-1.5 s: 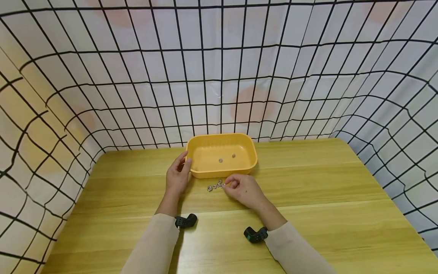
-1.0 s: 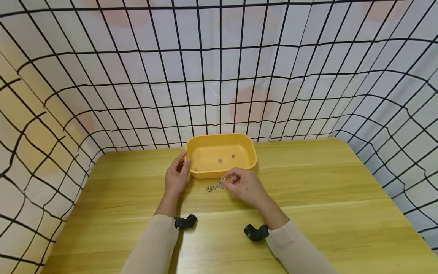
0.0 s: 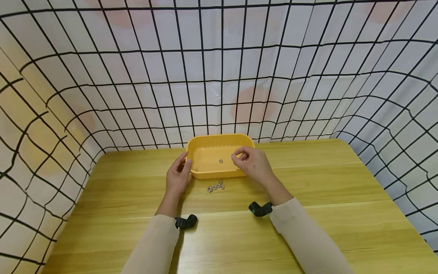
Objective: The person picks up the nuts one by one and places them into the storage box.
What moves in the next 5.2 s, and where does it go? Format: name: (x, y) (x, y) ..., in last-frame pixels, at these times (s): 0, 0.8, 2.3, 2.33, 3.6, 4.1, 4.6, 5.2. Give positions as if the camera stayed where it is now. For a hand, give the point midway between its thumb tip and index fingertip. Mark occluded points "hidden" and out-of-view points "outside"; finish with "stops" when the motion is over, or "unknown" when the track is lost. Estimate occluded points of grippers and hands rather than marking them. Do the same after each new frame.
small silver hex nut: (233, 156) (227, 149) (220, 154) stops
right hand: (236, 157) (231, 149) (229, 147) (229, 147) (227, 153) (226, 172) (227, 189) (225, 189)

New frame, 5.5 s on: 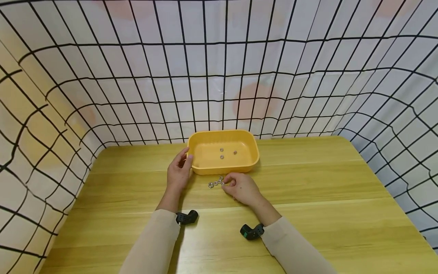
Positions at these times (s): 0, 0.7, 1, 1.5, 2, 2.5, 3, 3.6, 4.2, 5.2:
small silver hex nut: (223, 183) (223, 183) (223, 185) (223, 186) (227, 183) (233, 175) (238, 167) (235, 154) (231, 149) (228, 147)
right hand: (225, 185) (225, 186) (225, 186) (225, 189) (229, 186) (236, 177) (240, 168) (239, 157) (234, 151) (230, 148)

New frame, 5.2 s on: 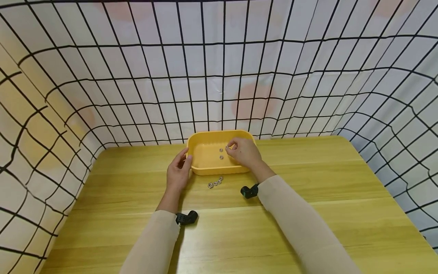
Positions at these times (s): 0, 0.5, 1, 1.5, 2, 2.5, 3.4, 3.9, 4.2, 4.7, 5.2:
small silver hex nut: (227, 148) (226, 157) stops
right hand: (230, 149) (229, 147) (230, 146) (231, 144) (232, 140) (229, 152) (229, 176) (228, 183) (224, 185) (221, 184) (221, 184)

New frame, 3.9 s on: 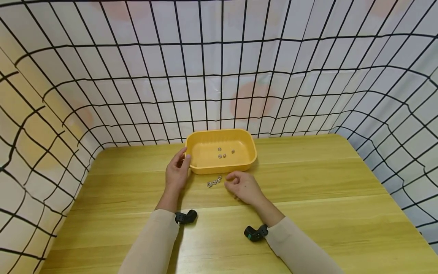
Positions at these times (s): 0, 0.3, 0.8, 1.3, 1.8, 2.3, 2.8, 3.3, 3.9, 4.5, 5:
small silver hex nut: (218, 181) (218, 181) (218, 181) (218, 181) (219, 184) (220, 185) (225, 179) (230, 168) (231, 159) (227, 154) (219, 149)
right hand: (227, 182) (223, 184) (220, 183) (220, 183) (221, 185) (223, 187) (226, 181) (232, 170) (233, 160) (229, 155) (224, 151)

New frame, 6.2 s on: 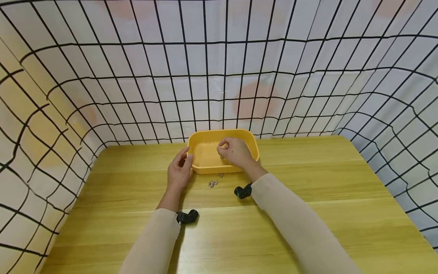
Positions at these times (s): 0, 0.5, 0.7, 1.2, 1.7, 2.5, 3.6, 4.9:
small silver hex nut: (218, 148) (205, 161) (205, 161) hidden hidden hidden hidden hidden
right hand: (221, 148) (221, 147) (221, 147) (221, 145) (221, 146) (221, 167) (225, 179) (219, 180)

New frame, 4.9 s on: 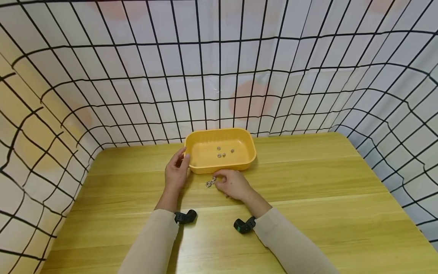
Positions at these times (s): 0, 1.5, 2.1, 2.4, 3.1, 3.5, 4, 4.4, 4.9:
small silver hex nut: (214, 179) (217, 183) (220, 177) (223, 171) (222, 158) (219, 155) (216, 153) stops
right hand: (217, 180) (219, 184) (223, 178) (226, 173) (225, 160) (223, 155) (219, 153) stops

